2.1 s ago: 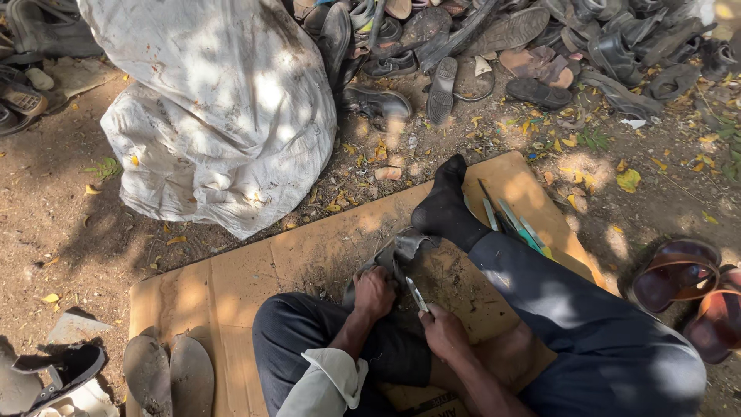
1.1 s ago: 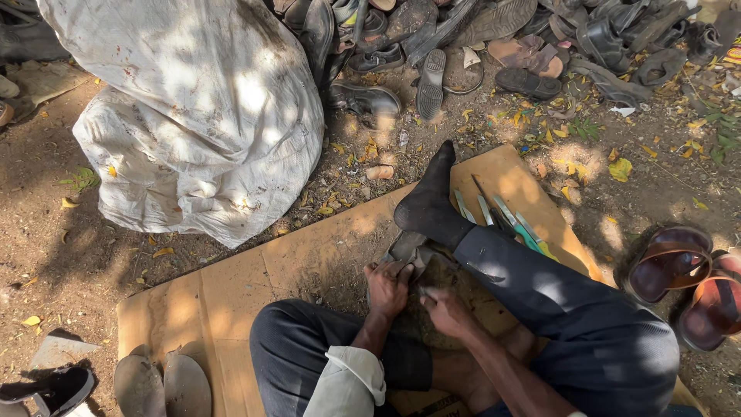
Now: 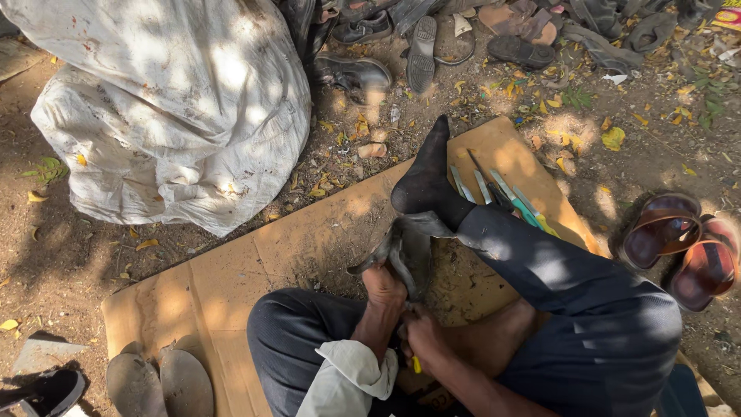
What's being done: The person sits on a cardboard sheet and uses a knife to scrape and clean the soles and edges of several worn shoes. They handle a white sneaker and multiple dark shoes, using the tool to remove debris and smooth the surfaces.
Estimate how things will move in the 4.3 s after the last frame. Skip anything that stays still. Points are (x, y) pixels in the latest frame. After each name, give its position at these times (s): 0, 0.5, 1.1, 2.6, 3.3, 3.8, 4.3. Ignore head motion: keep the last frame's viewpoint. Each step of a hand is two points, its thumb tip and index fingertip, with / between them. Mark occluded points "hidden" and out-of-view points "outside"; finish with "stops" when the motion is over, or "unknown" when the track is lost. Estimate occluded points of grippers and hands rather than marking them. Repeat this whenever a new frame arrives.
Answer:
yellow-handled knife: (412, 336) (424, 317) (401, 250) (398, 288) (390, 288) (460, 307) (432, 309)
worn grey-black shoe upper: (399, 255) (380, 247) (382, 239) (377, 270) (352, 287) (289, 266) (375, 231)
worn grey shoe sole: (417, 266) (400, 269) (401, 261) (410, 256) (399, 257) (404, 268) (404, 268)
left hand: (374, 249)/(383, 240) (378, 257)/(369, 248) (392, 260)/(373, 242) (378, 281)/(367, 286) (364, 291)/(359, 296) (314, 276)/(303, 281) (403, 264)/(377, 238)
right hand: (404, 318)/(401, 326) (422, 320)/(416, 313) (402, 257)/(400, 243) (411, 296)/(393, 283) (393, 293)/(376, 282) (465, 313)/(454, 295) (435, 318)/(427, 296)

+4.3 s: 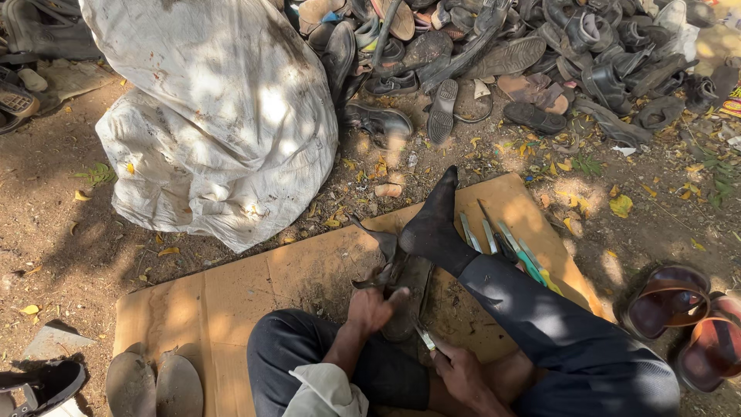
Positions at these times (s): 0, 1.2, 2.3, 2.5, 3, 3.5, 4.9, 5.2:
yellow-handled knife: (432, 345) (438, 331) (435, 323) (439, 313) (447, 305) (430, 295) (437, 308) (445, 318)
worn grey-black shoe upper: (384, 261) (390, 280) hidden hidden hidden hidden hidden hidden
left hand: (407, 295)/(386, 267) (403, 329)/(397, 304) outside (325, 339)/(315, 332) (387, 300)/(382, 308) (378, 303)/(370, 305) (318, 181)/(310, 174) (392, 190)/(397, 170)
right hand: (433, 355)/(428, 332) (440, 334)/(431, 320) (438, 336)/(432, 314) (442, 328)/(437, 304) (453, 318)/(449, 301) (444, 305)/(447, 304) (440, 317)/(438, 301) (445, 315)/(446, 299)

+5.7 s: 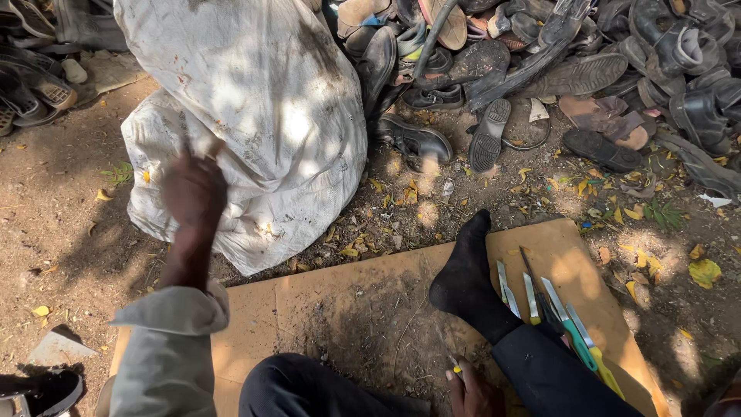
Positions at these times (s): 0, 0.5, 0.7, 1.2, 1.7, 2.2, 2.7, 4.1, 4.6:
yellow-handled knife: (454, 364) (478, 312) (478, 197) (509, 143) (466, 168) (468, 231) (464, 330) (434, 339) (435, 354)
black leather lace-up shoe: (415, 139) (415, 139) (415, 139) (415, 139) (415, 139) (421, 201) (397, 318) (394, 312) (395, 320)
small black shoe with grey sole: (489, 134) (489, 134) (489, 134) (500, 121) (378, 220) stops
left hand: (225, 153)/(191, 150) (412, 323)/(402, 298) (417, 307)/(407, 284) (422, 297)/(415, 286) (385, 251)/(358, 249) (378, 259)/(365, 250) (365, 309)/(368, 291) (409, 338)/(409, 334) (410, 341)/(407, 335)
right hand: (455, 374)/(459, 357) (461, 321)/(464, 323) (465, 208)/(470, 199) (488, 136)/(510, 140) (446, 174)/(460, 169) (443, 228)/(460, 237) (454, 340)/(461, 339) (438, 359)/(434, 331) (435, 372)/(435, 341)

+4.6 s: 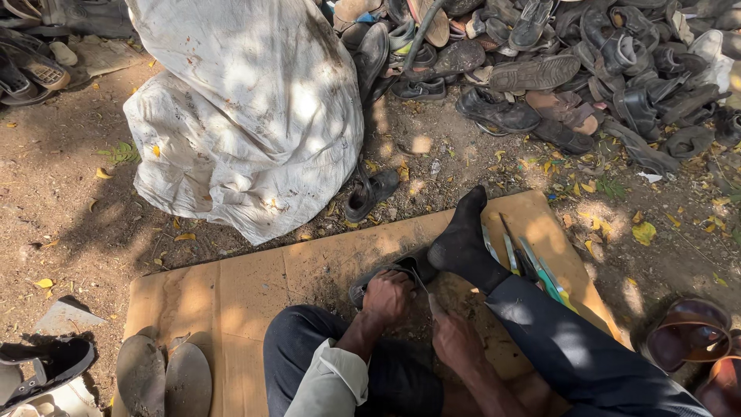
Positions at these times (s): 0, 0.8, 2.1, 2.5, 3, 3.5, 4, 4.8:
yellow-handled knife: (433, 303) (425, 314) (400, 327) (411, 352) (470, 341) (458, 331) (455, 349) (444, 364)
black leather lace-up shoe: (396, 278) (396, 277) (399, 269) (408, 271) (430, 275) (437, 274) (433, 272) (437, 289)
left hand: (411, 294)/(408, 289) (411, 289)/(404, 283) (410, 279)/(406, 276) (409, 278)/(405, 277) (439, 307)/(432, 305) (446, 295)/(442, 304) (444, 295)/(444, 305) (430, 284)/(431, 291)
right hand: (434, 319)/(431, 293) (427, 316)/(426, 300) (394, 320)/(389, 321) (417, 362)/(413, 341) (468, 345)/(472, 326) (460, 341)/(458, 331) (457, 359)/(453, 348) (444, 372)/(438, 357)

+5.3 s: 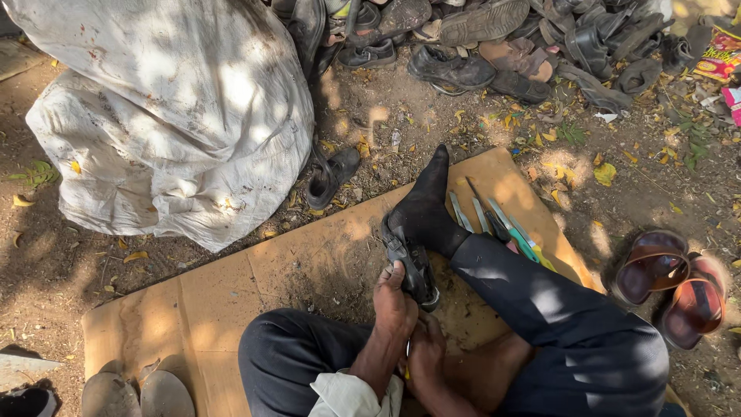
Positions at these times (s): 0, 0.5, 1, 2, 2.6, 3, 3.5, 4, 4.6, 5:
yellow-handled knife: (409, 345) (422, 333) (446, 310) (414, 294) (417, 296) (414, 291) (403, 287) (395, 328) (431, 313) (447, 299)
black leather lace-up shoe: (410, 264) (422, 268) (379, 294) (376, 274) (378, 265) (385, 263) (380, 258) (379, 257) (391, 259) (397, 251)
dark shoe sole with grid heel: hidden hidden hidden hidden hidden hidden hidden (403, 269) (416, 267) (416, 259)
left hand: (399, 262)/(402, 267) (405, 297)/(417, 293) (427, 292)/(425, 289) (398, 260)/(397, 263) (391, 242)/(390, 243) (399, 281)/(393, 271) (390, 272)/(388, 269) (382, 260)/(380, 259) (402, 295)/(397, 285) (419, 286)/(415, 279)
right hand: (418, 326)/(408, 321) (422, 323)/(420, 313) (447, 312)/(442, 297) (417, 304)/(415, 312) (418, 306)/(415, 302) (412, 297)/(411, 293) (403, 299)/(404, 308) (394, 334)/(395, 335) (431, 326)/(430, 312) (443, 309)/(442, 295)

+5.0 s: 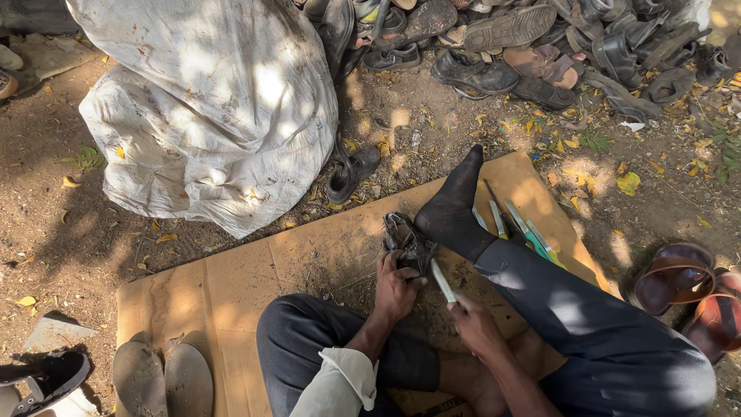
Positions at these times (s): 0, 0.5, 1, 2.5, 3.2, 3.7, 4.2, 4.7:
yellow-handled knife: (450, 298) (430, 311) (421, 327) (416, 276) (400, 293) (416, 333) (464, 313) (470, 299)
black leather lace-up shoe: (403, 248) (405, 247) (405, 252) (377, 257) (362, 266) (362, 305) outside hidden
dark shoe sole with grid heel: (419, 255) (421, 252) (418, 259) (417, 265) (415, 277) stops
left hand: (423, 283)/(419, 277) (423, 281)/(419, 277) (418, 275)/(416, 276) (400, 276)/(388, 268) (394, 287)/(390, 291) (385, 319)/(381, 324) outside (402, 299)/(382, 293)
right hand: (445, 307)/(446, 294) (436, 323)/(430, 324) (415, 335)/(411, 337) (421, 287)/(417, 269) (415, 303)/(402, 295) (421, 336)/(413, 329) (468, 325)/(464, 302) (464, 307)/(467, 296)

